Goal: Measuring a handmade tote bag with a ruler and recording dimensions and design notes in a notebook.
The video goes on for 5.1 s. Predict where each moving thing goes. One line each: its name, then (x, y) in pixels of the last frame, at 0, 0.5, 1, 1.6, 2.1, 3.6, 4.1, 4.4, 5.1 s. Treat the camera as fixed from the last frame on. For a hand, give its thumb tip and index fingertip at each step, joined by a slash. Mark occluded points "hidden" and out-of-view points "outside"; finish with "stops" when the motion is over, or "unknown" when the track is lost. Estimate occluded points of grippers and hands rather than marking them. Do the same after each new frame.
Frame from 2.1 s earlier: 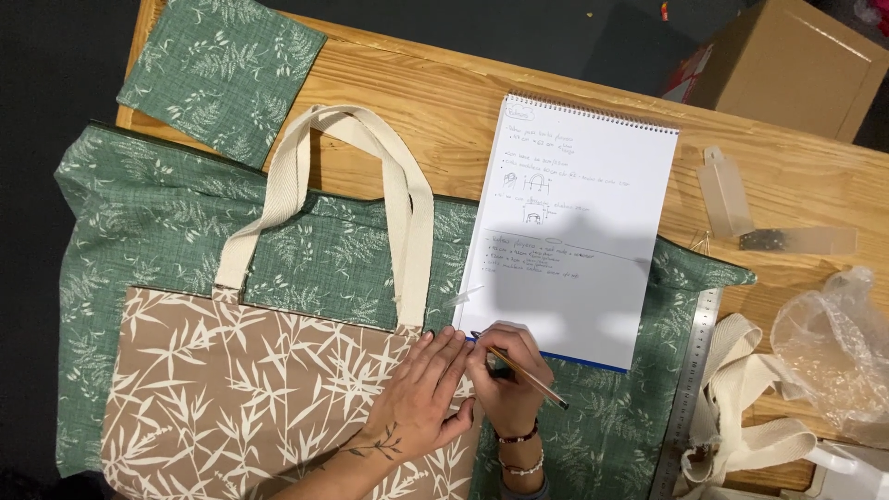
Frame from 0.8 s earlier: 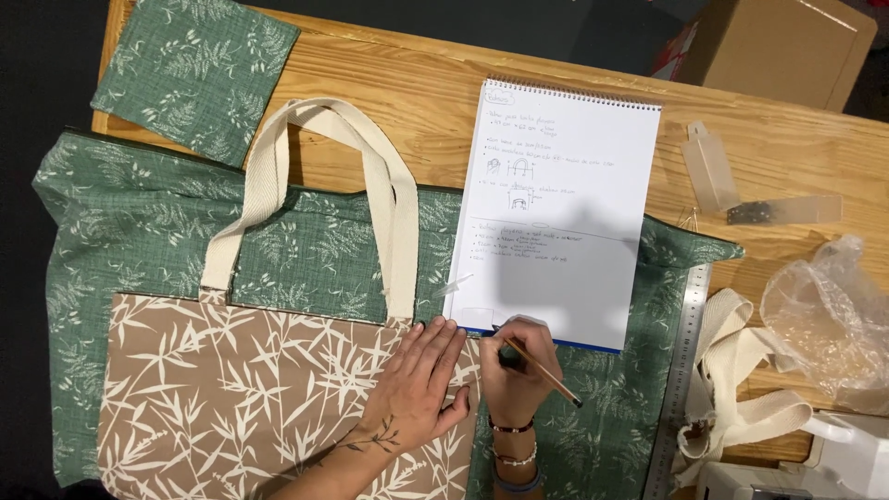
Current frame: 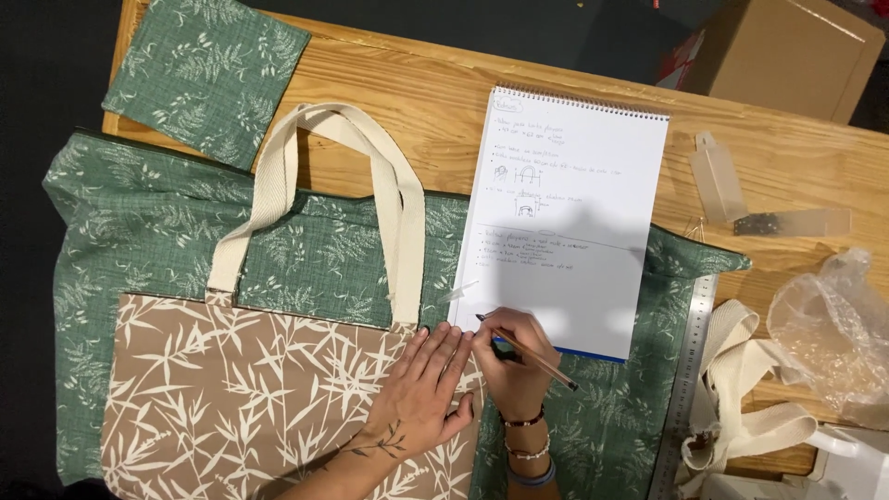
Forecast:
orange pencil: (528, 351) (524, 352) (535, 360) (572, 366) (525, 356) (533, 360) (536, 364) (578, 367) (585, 358)
right hand: (489, 325)/(485, 325) (490, 321)/(484, 322) (499, 323)/(498, 328) (524, 328)/(530, 332) (485, 327)/(484, 326) (499, 321)/(498, 324) (500, 326)/(502, 330) (529, 331)/(538, 335) (539, 333)/(546, 345)

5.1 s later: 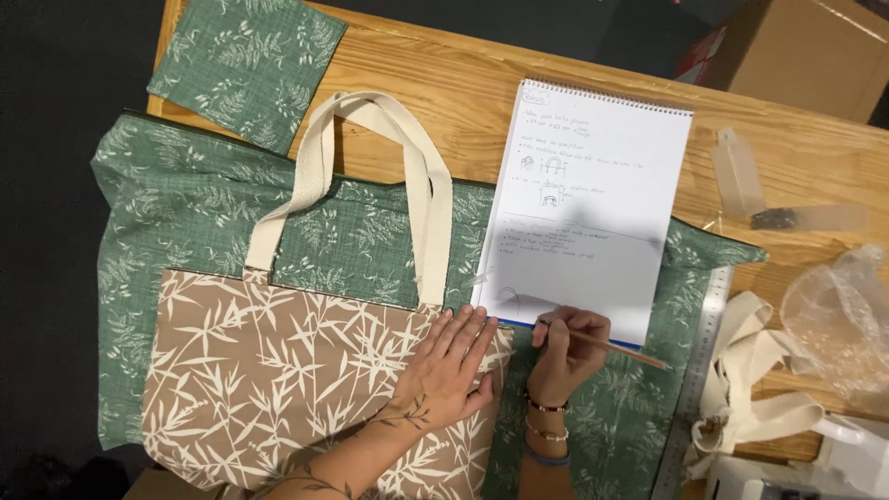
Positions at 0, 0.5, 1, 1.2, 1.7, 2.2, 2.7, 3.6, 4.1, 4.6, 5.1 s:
orange pencil: (603, 343) (605, 311) (597, 330) (597, 330) (595, 326) (602, 342) (575, 340) (573, 338) (569, 340) (570, 342) (547, 334)
left hand: (491, 375)/(495, 320) (412, 356)/(425, 318) (211, 274)/(188, 260) (212, 262)/(203, 261) (188, 286)/(168, 271) (454, 441)/(461, 396) (510, 379)/(523, 330) (513, 379)/(523, 330) (513, 381)/(522, 330) (512, 381)/(522, 331) (507, 392)/(512, 353)
right hand: (560, 317)/(568, 328) (585, 348)/(600, 333) (510, 322)/(522, 320) (521, 326)/(524, 327) (554, 340)/(580, 341) (563, 329)/(568, 331) (534, 310)/(535, 308) (535, 304)/(538, 302) (535, 304)/(537, 302) (536, 306)/(538, 304) (506, 308)/(509, 305)

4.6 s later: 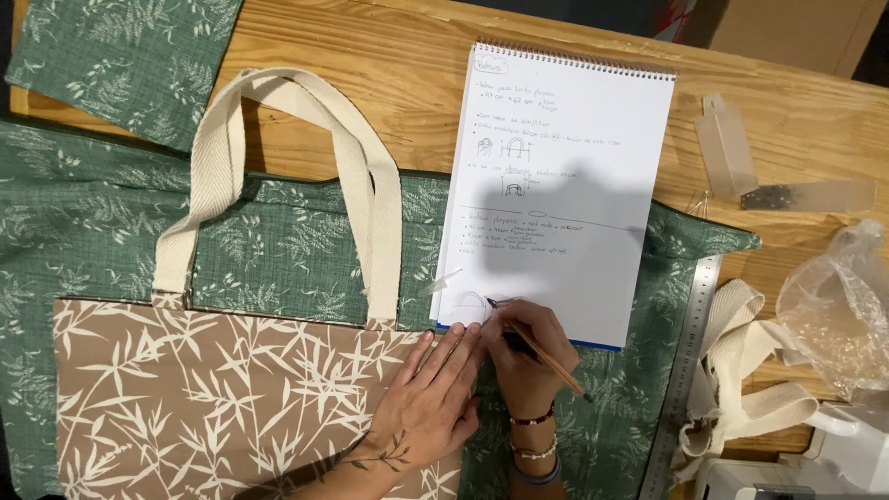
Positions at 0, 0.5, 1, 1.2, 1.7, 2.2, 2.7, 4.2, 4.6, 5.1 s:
orange pencil: (539, 350) (512, 346) (511, 346) (513, 344) (515, 341) outside hidden (511, 365) (492, 385) (542, 401)
long steel ruler: (678, 424) (678, 424) (678, 424) (678, 424) (678, 424) (678, 424) (673, 418) (393, 325) (391, 330) (344, 336)
left hand: (477, 398)/(484, 343) (473, 408)/(476, 364) (476, 406)/(475, 372) (476, 409)/(474, 373) (475, 406)/(476, 361) (480, 436)/(483, 361) (251, 477)/(259, 427) (147, 383)/(84, 344) (157, 383)/(100, 340) (164, 379)/(96, 338)
right hand: (498, 314)/(500, 312) (463, 322)/(466, 319) (461, 321)/(462, 317) (462, 318)/(463, 314) (470, 316)/(469, 314) outside/(630, 486) outside (483, 361)/(454, 333) (480, 367)/(444, 342) (514, 386)/(509, 363)

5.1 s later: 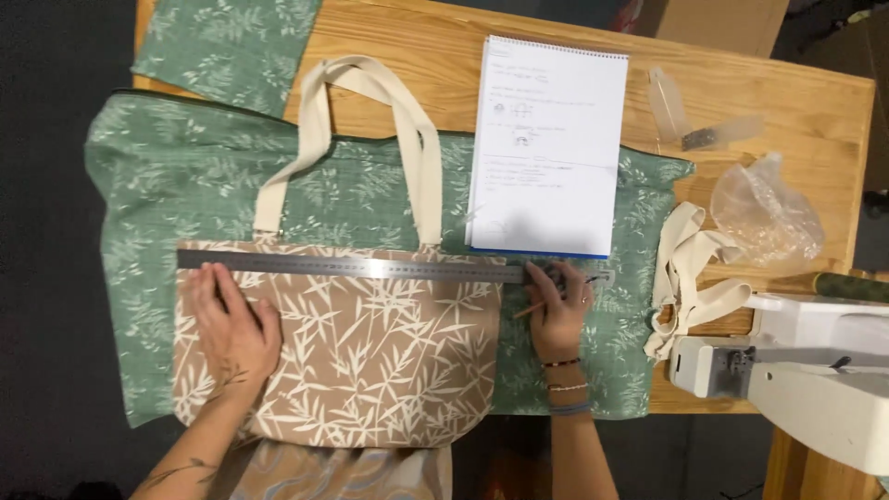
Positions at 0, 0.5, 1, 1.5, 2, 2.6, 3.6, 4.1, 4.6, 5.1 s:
orange pencil: (553, 297) (575, 269) (548, 253) (543, 258) (543, 258) (544, 258) (577, 257) (541, 291) (506, 325) (520, 324)
long steel ruler: (394, 269) (390, 275) (396, 287) (398, 289) (398, 288) (400, 290) (400, 288) (404, 275) (419, 276) (430, 272)
right hand: (533, 283)/(529, 263) (554, 237)/(567, 241) (514, 229)/(520, 223) (511, 231)/(513, 227) (513, 233)/(512, 228) (512, 233)/(513, 229) (538, 235)/(543, 234) (535, 286)/(529, 278) (509, 298)/(504, 281) (514, 294)/(518, 281)

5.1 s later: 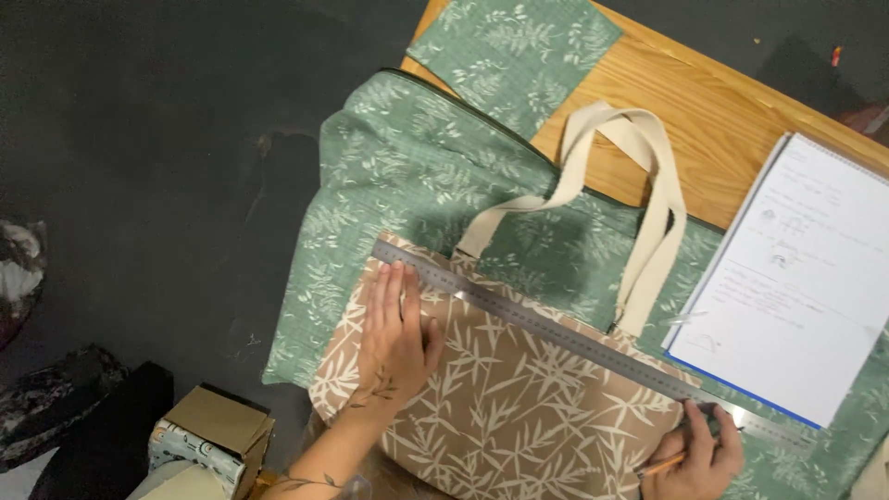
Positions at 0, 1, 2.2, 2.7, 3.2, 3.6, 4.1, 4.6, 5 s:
orange pencil: (681, 457) (692, 445) (700, 432) (752, 422) (810, 411) (782, 408) (780, 412) stops
long steel ruler: (583, 346) (587, 342) (582, 336) (566, 336) (552, 343) (541, 341) stops
left hand: (431, 316)/(412, 270) (446, 320)/(416, 268) (445, 317)/(418, 262) (449, 317)/(422, 261) stops
right hand: (685, 419)/(694, 407) (700, 399)/(701, 377) (699, 399)/(701, 376) (738, 412)/(744, 395) (745, 366)/(755, 369) (723, 360)/(730, 358) (719, 360)/(727, 358) (717, 365)/(724, 365) (714, 365)/(721, 366)

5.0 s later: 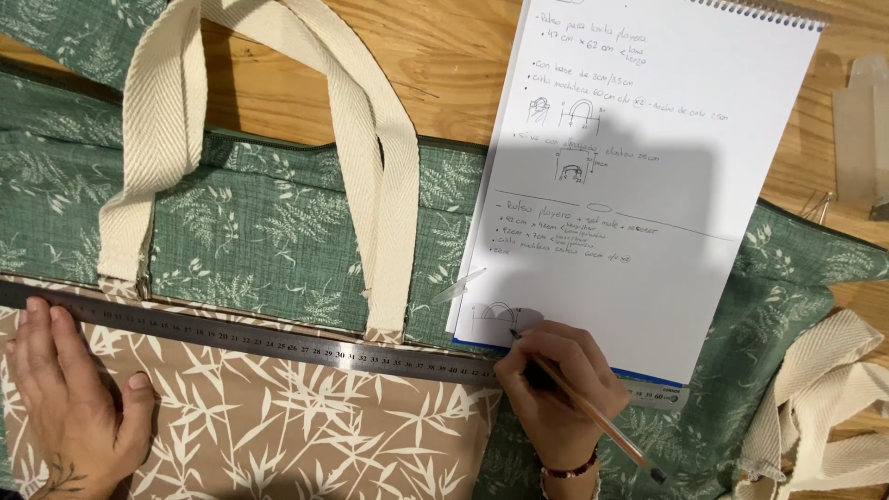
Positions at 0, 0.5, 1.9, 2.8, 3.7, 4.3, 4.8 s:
orange pencil: (588, 406) (590, 405) (557, 401) (611, 413) outside outside outside
long steel ruler: (329, 353) (336, 352) (349, 354) (351, 352) (350, 347) (316, 358) (299, 376)
left hand: (136, 374)/(60, 312) (136, 374)/(63, 312) (134, 373)/(54, 311) (133, 373)/(51, 312) (148, 367)/(58, 304) (139, 371)/(31, 313) (111, 380)/(26, 317)
right hand: (518, 344)/(518, 348) (515, 341)/(520, 347) (488, 342)/(490, 344) (532, 347)/(541, 355) (526, 451)/(550, 423) (521, 461)/(538, 428) (520, 463)/(538, 429)

